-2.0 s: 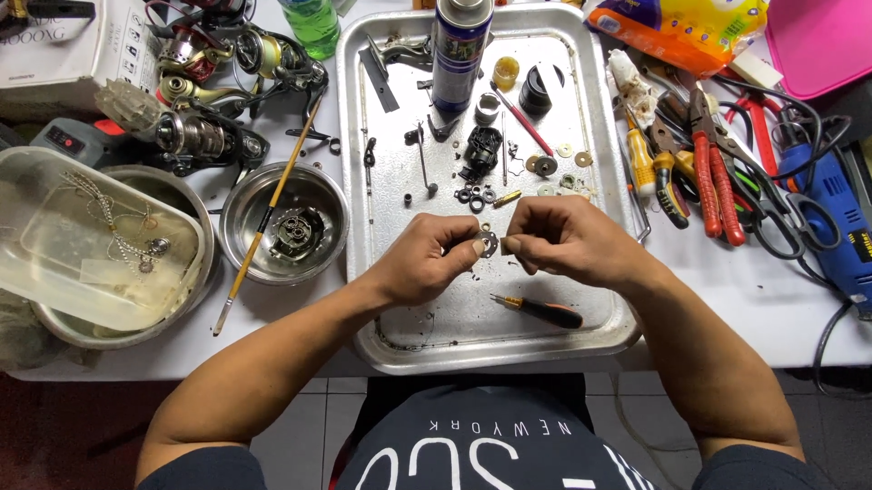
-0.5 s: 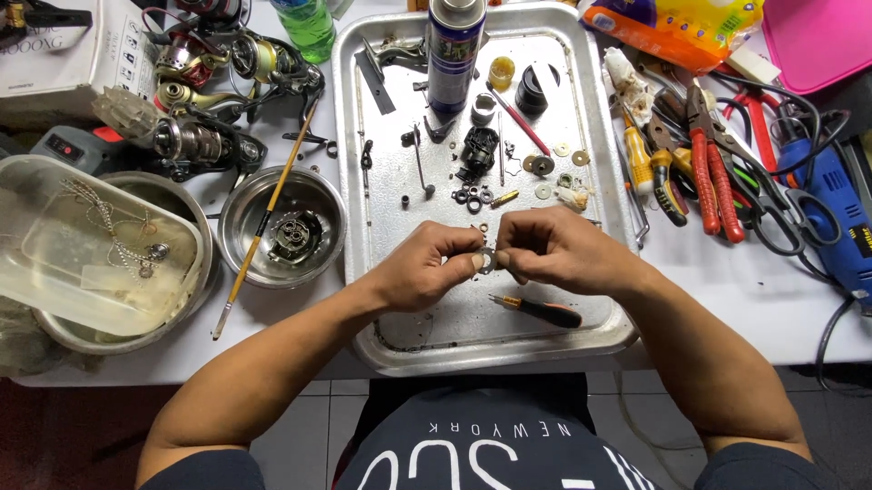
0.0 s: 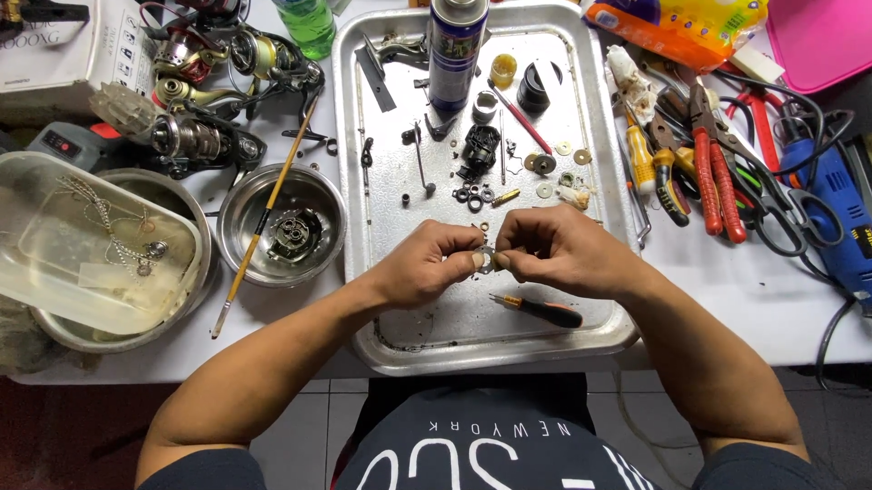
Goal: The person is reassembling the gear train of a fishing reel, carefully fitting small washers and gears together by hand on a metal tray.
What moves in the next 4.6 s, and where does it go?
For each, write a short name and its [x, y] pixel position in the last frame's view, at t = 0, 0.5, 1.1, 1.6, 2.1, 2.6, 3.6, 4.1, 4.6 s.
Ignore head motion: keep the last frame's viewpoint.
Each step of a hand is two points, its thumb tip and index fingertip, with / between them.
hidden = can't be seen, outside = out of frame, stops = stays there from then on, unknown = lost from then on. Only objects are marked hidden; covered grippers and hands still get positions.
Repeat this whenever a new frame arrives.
right hand: [500, 260]/[501, 265] [498, 255]/[500, 258] [492, 259]/[497, 263] [494, 247]/[496, 248] [497, 253]/[491, 247] [496, 262]/[495, 257] stops

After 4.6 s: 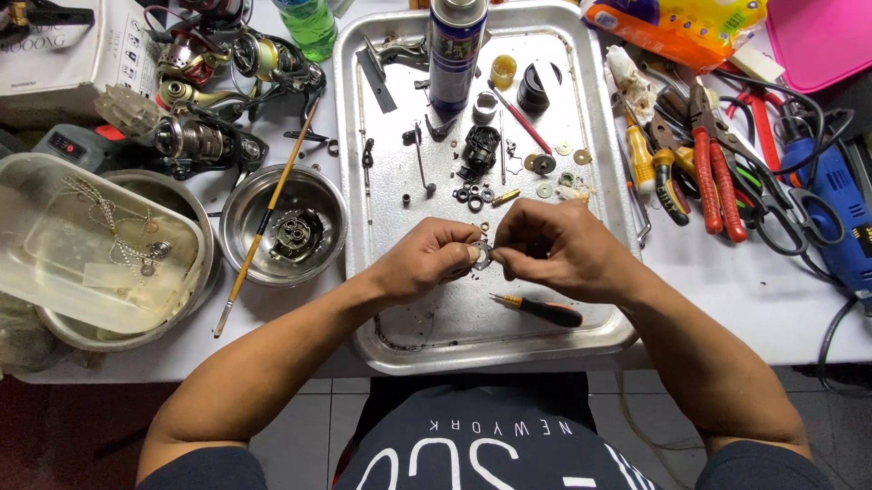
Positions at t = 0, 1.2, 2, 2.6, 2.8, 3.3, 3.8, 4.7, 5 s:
left hand: [481, 253]/[460, 270] [482, 255]/[463, 271] [479, 242]/[466, 263] [482, 239]/[467, 261] [481, 239]/[464, 261] [482, 237]/[464, 259] [480, 235]/[460, 256] [483, 246]/[465, 266] [482, 245]/[464, 265]

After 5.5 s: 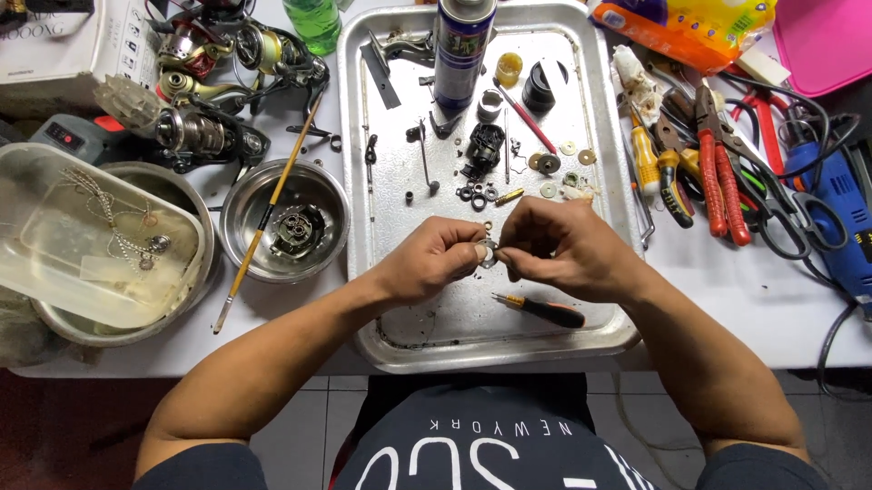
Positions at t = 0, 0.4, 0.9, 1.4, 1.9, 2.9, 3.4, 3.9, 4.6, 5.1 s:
small silver metal washer: [488, 253] [488, 254] [489, 243] [491, 237] [490, 236] [492, 246] [492, 247] [498, 257] [491, 247] [497, 247]
small dark piece of sandpaper: [497, 253] [498, 250] [499, 246] [500, 237] [498, 244] [501, 243] [516, 228] [523, 235] [513, 249] [505, 240]
right hand: [498, 258]/[500, 253] [498, 253]/[499, 248] [495, 252]/[496, 245] [503, 241]/[504, 234] [497, 247]/[499, 242] [503, 248]/[502, 239] [519, 231]/[518, 229] [506, 246]/[505, 251] [514, 248]/[519, 253] [507, 240]/[512, 253]

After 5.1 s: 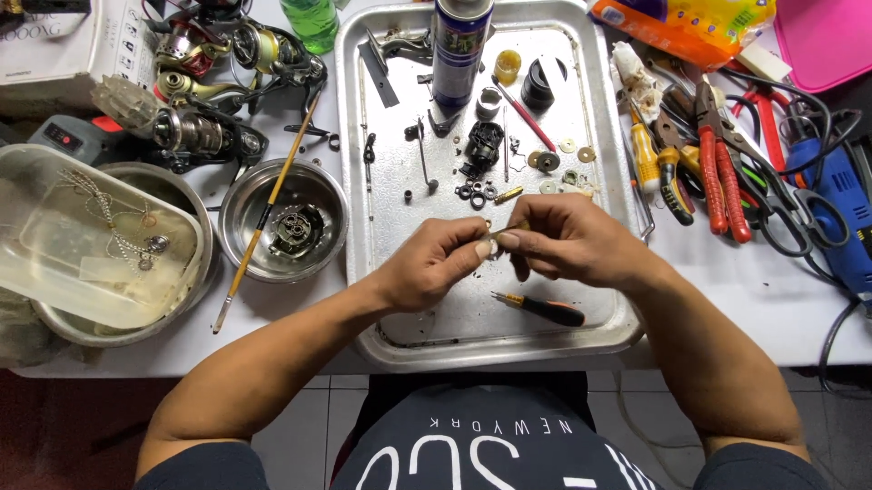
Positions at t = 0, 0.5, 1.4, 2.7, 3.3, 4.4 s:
left hand: [490, 243]/[479, 267] [484, 233]/[472, 256] [483, 235]/[470, 260] [483, 243]/[465, 264] stops

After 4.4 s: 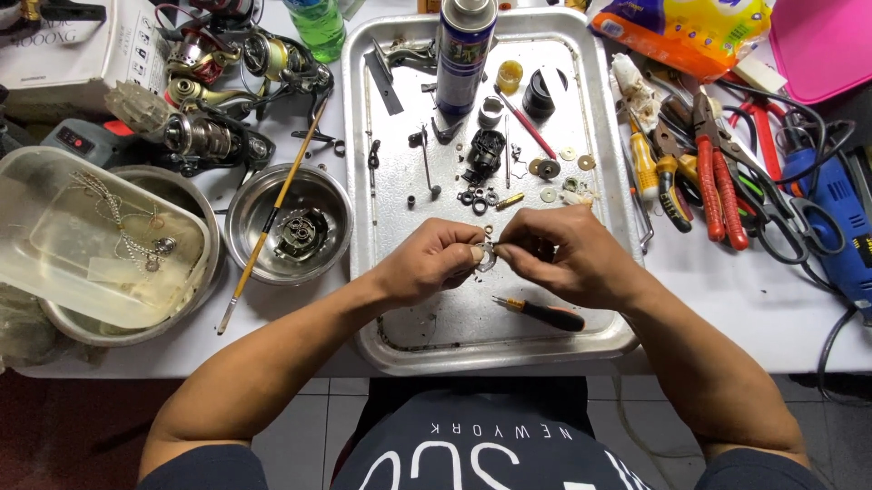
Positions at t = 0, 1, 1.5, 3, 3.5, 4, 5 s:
small dark piece of sandpaper: [496, 249] [497, 246] [493, 243] [499, 247] [496, 256] [496, 256] [509, 226]
left hand: [482, 255]/[464, 271] [483, 246]/[465, 266] [484, 236]/[470, 263] [484, 250]/[469, 270] [482, 251]/[460, 270] [486, 256]/[465, 274] [488, 257]/[469, 278]
right hand: [502, 248]/[501, 254] [501, 246]/[500, 252] [497, 242]/[501, 249] [502, 244]/[506, 255] [497, 257]/[496, 266] [498, 258]/[505, 265] [513, 227]/[513, 237]

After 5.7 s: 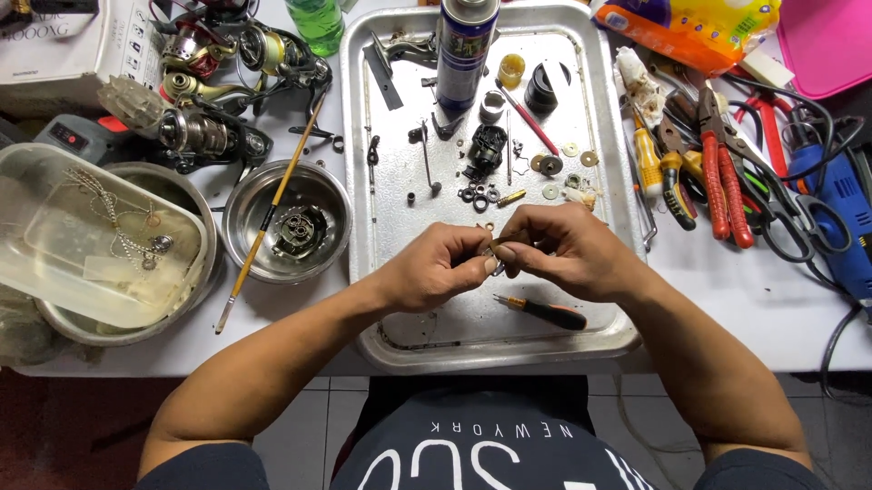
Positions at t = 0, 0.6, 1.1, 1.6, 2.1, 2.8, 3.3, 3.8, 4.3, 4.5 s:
small silver metal washer: [496, 263] [493, 247] [497, 262] [499, 268] [490, 257] [494, 267] [493, 240] [491, 238] [495, 241] [499, 256]
left hand: [499, 260]/[480, 280] [497, 252]/[487, 281] [505, 270]/[478, 294] [502, 271]/[481, 295] [496, 259]/[475, 280] [502, 272]/[479, 292] [486, 241]/[474, 269] [484, 233]/[478, 260] [490, 235]/[480, 266] [502, 246]/[495, 270]
right hand: [500, 250]/[501, 258] [503, 236]/[501, 238] [495, 248]/[502, 262] [494, 257]/[504, 266] [504, 257]/[505, 265] [493, 252]/[501, 269] [506, 244]/[502, 243] [513, 230]/[500, 238] [506, 239]/[506, 233] [501, 239]/[504, 247]

